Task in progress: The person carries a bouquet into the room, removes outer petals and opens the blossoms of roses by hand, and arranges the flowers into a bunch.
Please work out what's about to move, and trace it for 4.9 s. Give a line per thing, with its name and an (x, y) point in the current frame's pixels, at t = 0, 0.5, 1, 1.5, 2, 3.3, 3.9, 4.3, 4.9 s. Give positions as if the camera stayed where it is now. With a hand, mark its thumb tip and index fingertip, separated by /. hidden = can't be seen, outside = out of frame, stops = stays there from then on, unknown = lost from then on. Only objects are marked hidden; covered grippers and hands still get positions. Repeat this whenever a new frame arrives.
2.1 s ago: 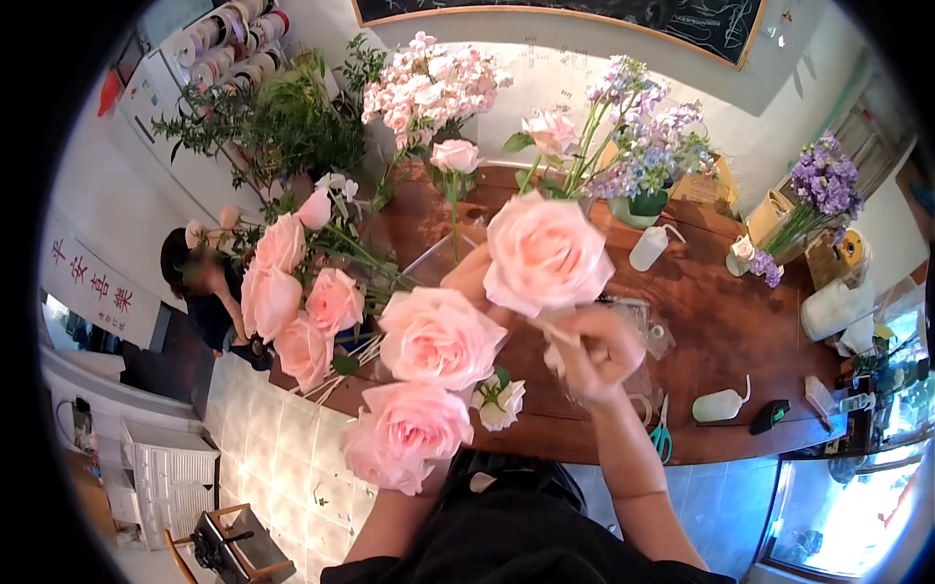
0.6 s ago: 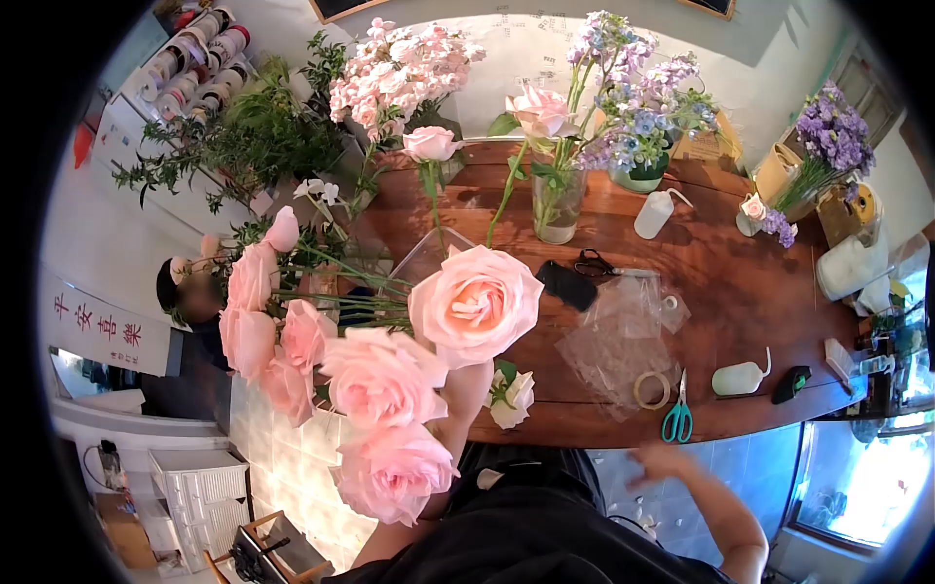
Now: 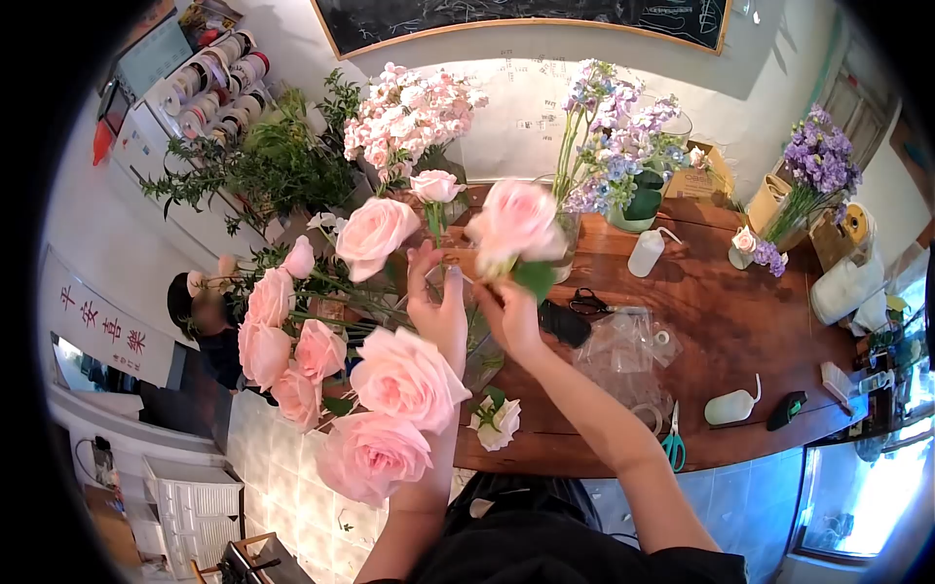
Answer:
pink rose with broad leaf: (516, 222) (518, 311) (548, 335) (557, 359) (571, 349) (608, 337) (567, 354) (557, 357) (513, 268)
left hand: (450, 272)/(440, 256) (500, 326)/(479, 290) (531, 337)/(523, 314) (509, 362)/(502, 347) (514, 366)/(500, 352) (516, 365)/(506, 371) (497, 375)/(507, 373) (493, 372)/(501, 364) (492, 305)/(482, 310)
right hand: (480, 290)/(484, 292) (547, 334)/(558, 309) (594, 354)/(587, 317) (566, 369)/(560, 358) (610, 357)/(600, 347) (557, 352)/(561, 347) (592, 322)/(602, 329) (549, 332)/(545, 336) (603, 460)/(604, 444)

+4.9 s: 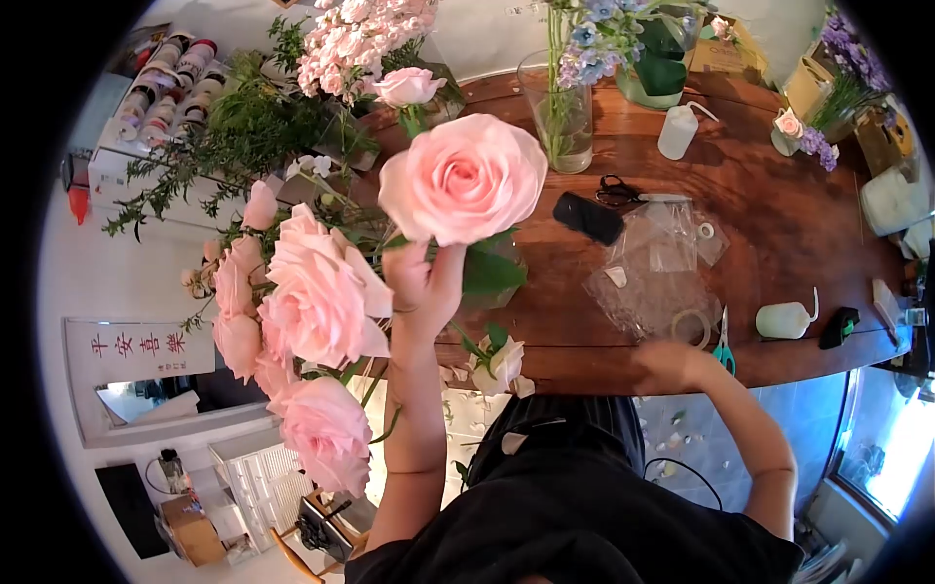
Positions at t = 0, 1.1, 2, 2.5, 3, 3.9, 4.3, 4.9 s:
pink rose with broad leaf: (463, 178) (604, 150) stops
pale blush rose: (498, 365) hidden (493, 575) outside (480, 530) (830, 255) (824, 99) (801, 103)
teal-handled scissors: (723, 347) (723, 347) (627, 530) (532, 575) (700, 403) (738, 349) stops
left hand: (463, 229)/(453, 236) (575, 478)/(577, 466) (495, 570)/(504, 566) (482, 572)/(488, 570) (424, 544)/(437, 538) (817, 234)/(826, 230) (767, 235)/(770, 231) (758, 265)/(758, 261)
right hand: (643, 390)/(644, 369) (584, 474)/(580, 464) (614, 544)/(613, 517) outside/(522, 569) (684, 427)/(703, 410) (892, 263)/(898, 217) (830, 102)/(839, 95) (820, 105)/(823, 96)

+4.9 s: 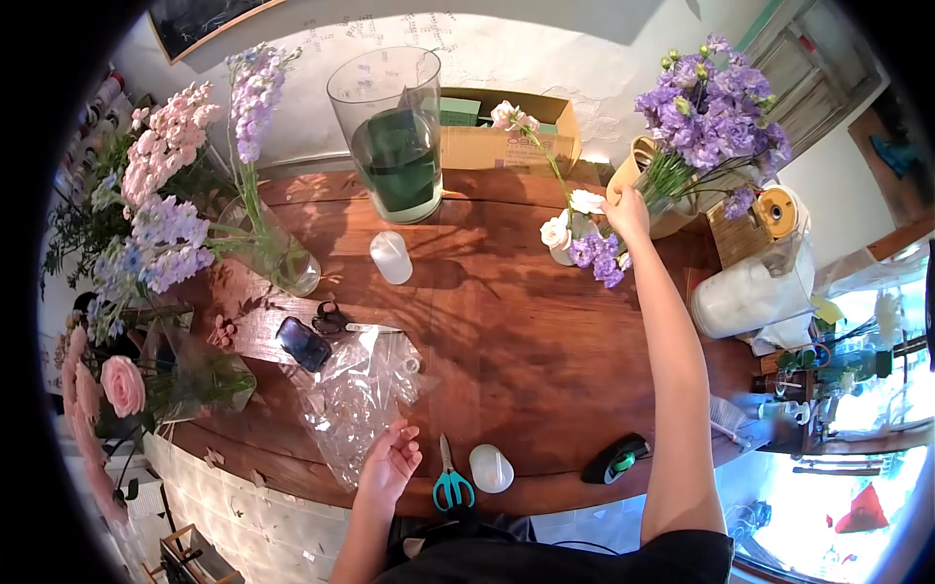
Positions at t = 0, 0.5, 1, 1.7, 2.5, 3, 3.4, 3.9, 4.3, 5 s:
long-stemmed pink rose: (137, 250) (137, 250) (137, 250) (137, 250) (121, 300) (106, 248) hidden hidden (193, 546) hidden
left hand: (392, 431)/(401, 424) (324, 484)/(330, 474) (170, 459)/(169, 451) (153, 408)/(155, 400) (144, 400)/(146, 392) (183, 453)/(186, 445) (220, 491)/(225, 485) (194, 536)/(199, 532) (157, 571)/(142, 525) (202, 539)/(180, 518)
right hand: (605, 204)/(617, 190) (413, 456)/(397, 416) (169, 391)/(157, 379) (162, 406)/(151, 383) (127, 347)/(127, 343) (95, 310)/(94, 300) outside/(148, 566) unknown

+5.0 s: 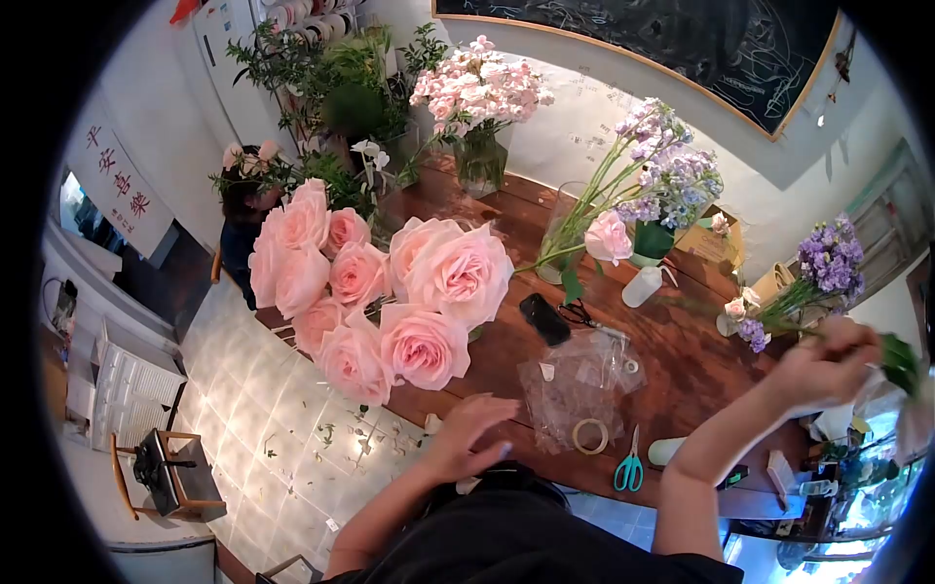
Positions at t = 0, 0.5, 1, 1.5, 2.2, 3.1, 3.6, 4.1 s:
long-stemmed pink rose: (915, 401) (628, 47) (512, 194) (547, 210) stops
deeper pink rose: (359, 273) (359, 273) (359, 273) (367, 255) (387, 248) (363, 280) stops
left hand: (506, 447)/(511, 412) (425, 355)/(414, 337) (461, 329)/(447, 309) (471, 317)/(455, 295) (472, 315)/(454, 290) (439, 356)/(419, 326) (436, 435)/(448, 423) (398, 384)/(391, 363)
right hand: (872, 354)/(852, 331) (524, 99)/(510, 113) (480, 261)/(483, 255) (427, 188)/(418, 188) (411, 174)/(403, 164) (494, 334)/(508, 306) (584, 437)/(593, 427) (553, 381)/(555, 377)

